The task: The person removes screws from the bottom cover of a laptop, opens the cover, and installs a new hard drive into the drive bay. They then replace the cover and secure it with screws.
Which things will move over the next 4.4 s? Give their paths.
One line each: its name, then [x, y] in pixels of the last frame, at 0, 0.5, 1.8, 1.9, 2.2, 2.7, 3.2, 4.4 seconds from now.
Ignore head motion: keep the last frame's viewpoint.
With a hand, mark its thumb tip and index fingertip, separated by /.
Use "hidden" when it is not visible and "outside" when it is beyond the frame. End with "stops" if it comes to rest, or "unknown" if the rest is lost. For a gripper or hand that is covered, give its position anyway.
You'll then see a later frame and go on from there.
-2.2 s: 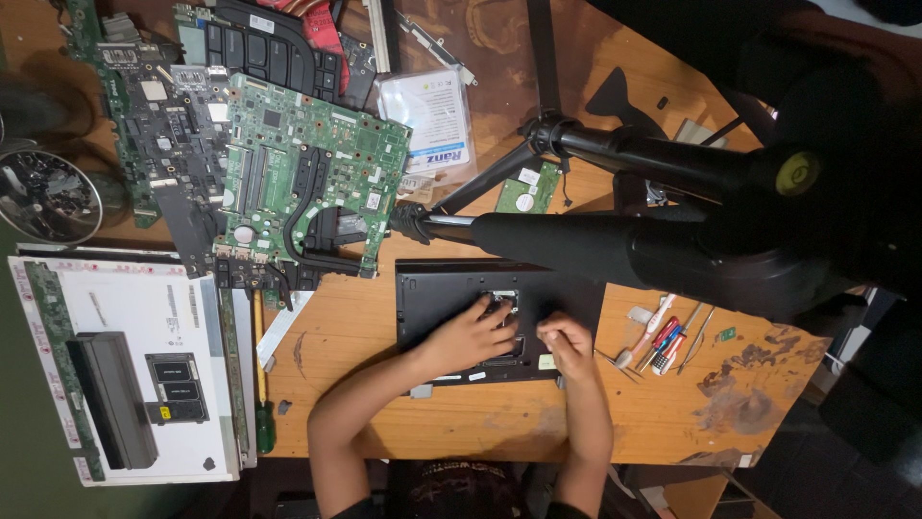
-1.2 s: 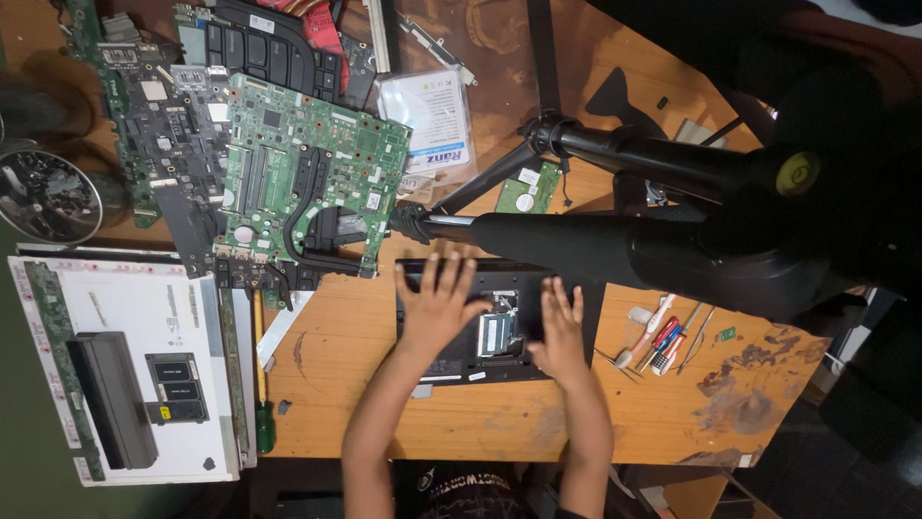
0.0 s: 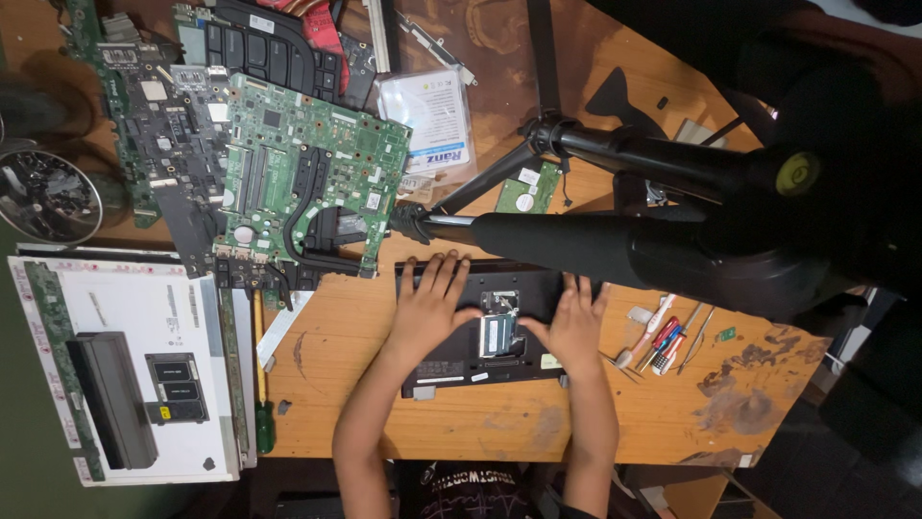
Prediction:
small black cover panel: [176, 388] [176, 388] [196, 392] [204, 392] [237, 399] [378, 429] [504, 333] [499, 324]
left hand: [485, 315]/[466, 258] [464, 297]/[449, 258] [251, 397]/[184, 401] [254, 398]/[192, 402] [255, 407]/[231, 402] [382, 448]/[371, 456] [492, 344]/[483, 351] [492, 340]/[478, 310]
right hand: [518, 321]/[567, 280] [528, 317]/[571, 279] [522, 325]/[543, 291] [522, 325]/[542, 291] [522, 325]/[541, 290] [524, 325]/[539, 294] [549, 338]/[541, 307] [521, 345]/[524, 322]

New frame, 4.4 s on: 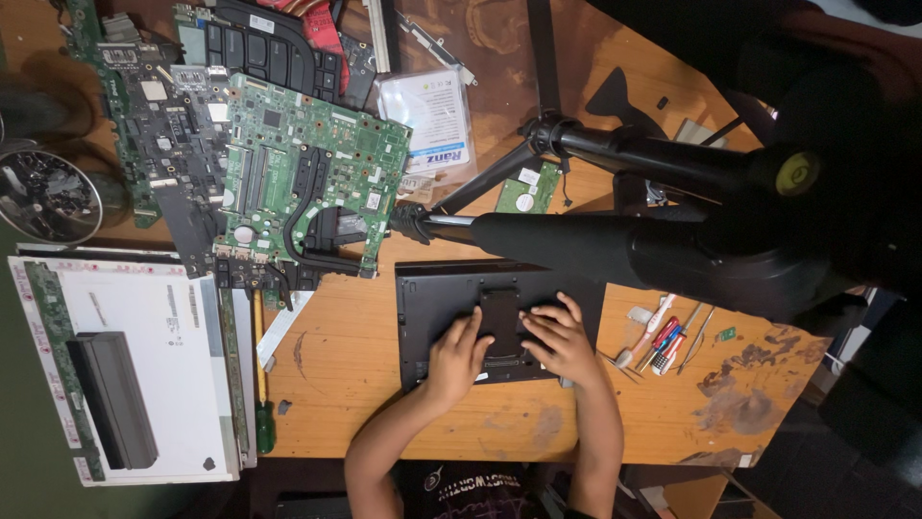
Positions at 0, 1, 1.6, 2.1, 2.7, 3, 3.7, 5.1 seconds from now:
left hand: [492, 340]/[477, 310] [496, 342]/[483, 318] [494, 341]/[476, 320] [496, 343]/[479, 318] [486, 349]/[488, 339] [493, 352]/[498, 326] [489, 354]/[496, 331] [492, 323]/[493, 297]
right hand: [521, 345]/[524, 322] [523, 348]/[524, 335] [522, 347]/[523, 324] [521, 350]/[531, 316] [520, 342]/[522, 322] [527, 333]/[519, 313] [517, 333]/[538, 302] [510, 323]/[515, 307]

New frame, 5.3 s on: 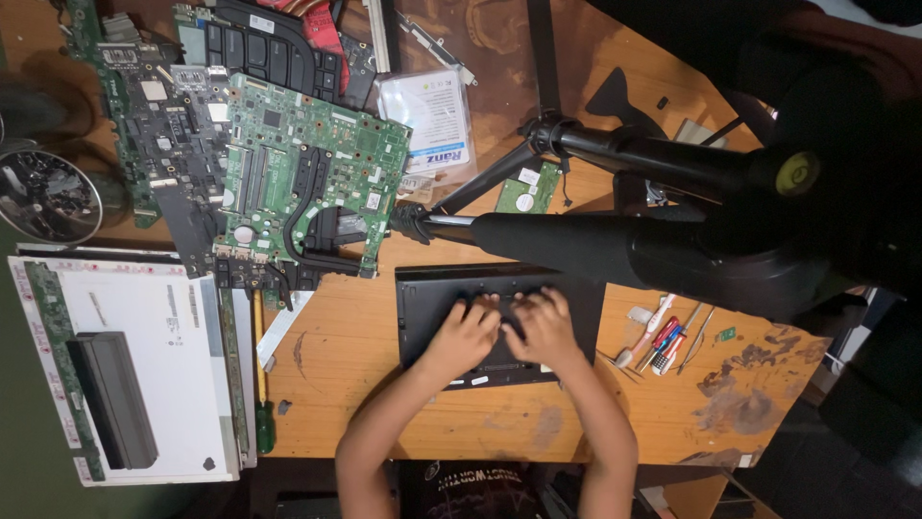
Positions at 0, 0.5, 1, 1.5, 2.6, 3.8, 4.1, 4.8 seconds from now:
black and white screwdriver: [673, 346] [673, 346] [673, 346] [675, 346] [570, 401] [573, 400] [568, 396] [574, 410]
left hand: [492, 327]/[492, 298] [494, 339]/[508, 325] [500, 339]/[510, 305] [500, 339]/[507, 303] [499, 339]/[497, 298] stops
right hand: [505, 325]/[515, 306] [504, 327]/[520, 320] [733, 396]/[744, 389] [667, 354]/[677, 352] [567, 429]/[558, 399] [572, 403]/[559, 399] [557, 397]/[552, 391] [572, 410]/[556, 403]

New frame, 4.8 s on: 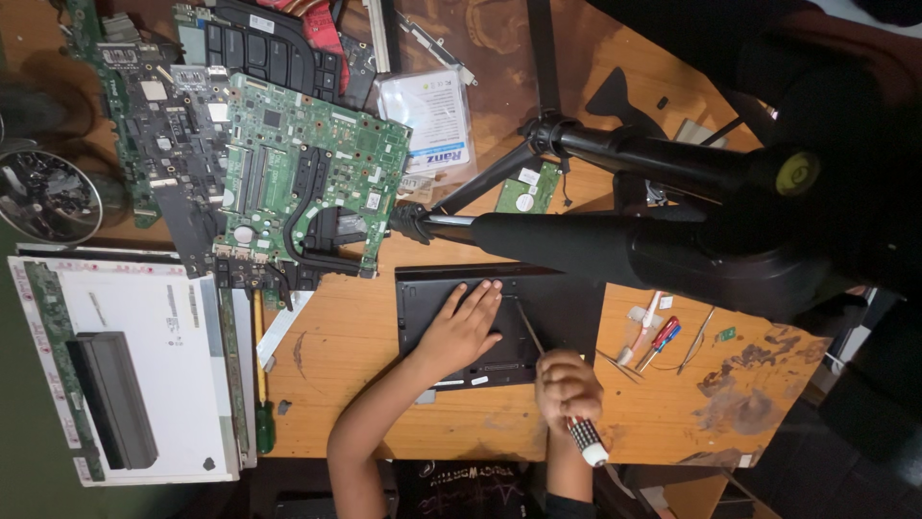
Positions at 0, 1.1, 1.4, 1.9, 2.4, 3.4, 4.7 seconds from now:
black and white screwdriver: [571, 409] [569, 385] [569, 380] [561, 381] [549, 376] stops
right hand: [570, 409]/[554, 403] [536, 384]/[569, 368] [553, 396]/[559, 363] [533, 385]/[555, 365] [543, 377]/[544, 364] [526, 383]/[545, 361] [525, 392]/[549, 360]

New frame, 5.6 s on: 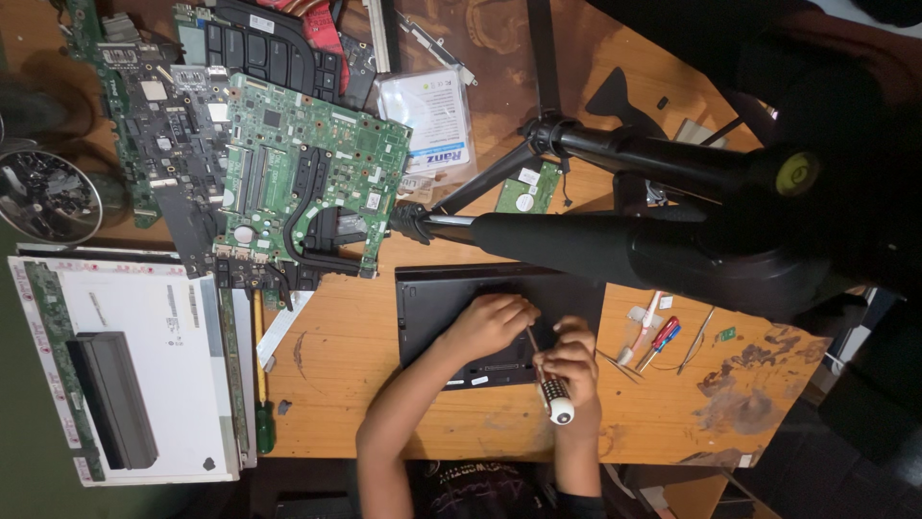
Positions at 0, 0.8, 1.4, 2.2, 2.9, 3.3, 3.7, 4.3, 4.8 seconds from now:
black and white screwdriver: [546, 376] [555, 375] [533, 379] [546, 378] [547, 379] [549, 375] [540, 372] [536, 382] [568, 380]
right hand: [524, 365]/[543, 362] [525, 383]/[548, 356] [514, 374]/[519, 365] [523, 381]/[540, 365] [518, 380]/[551, 364] [523, 380]/[548, 362] [521, 361]/[535, 359] [512, 388]/[532, 367] [542, 378]/[558, 358]

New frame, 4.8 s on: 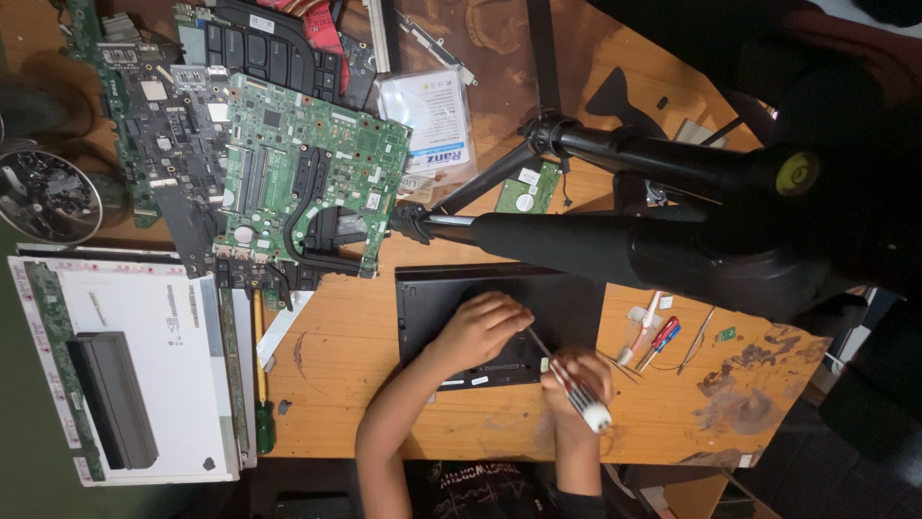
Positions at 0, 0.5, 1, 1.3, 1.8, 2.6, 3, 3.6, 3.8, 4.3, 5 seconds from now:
black and white screwdriver: [568, 381] [535, 384] [536, 385] [536, 385] [533, 390] [523, 397] [521, 396] [526, 398] [527, 395] [530, 390] [527, 342]
left hand: [517, 326]/[528, 317] [496, 326]/[504, 317] [494, 323]/[503, 313] [495, 324]/[503, 313] [493, 325]/[503, 319] [490, 324]/[500, 320] [488, 322]/[500, 318] [488, 323]/[498, 319] [490, 323]/[498, 318] [491, 322]/[500, 317] [492, 313]/[498, 307]
right hand: [542, 378]/[558, 358] [545, 384]/[533, 374] [524, 383]/[528, 373] [544, 370]/[539, 373] [531, 390]/[531, 372] [504, 385]/[522, 367] [501, 384]/[516, 369] [504, 383]/[517, 369] [506, 383]/[518, 371] [510, 377]/[527, 366] [521, 342]/[531, 331]

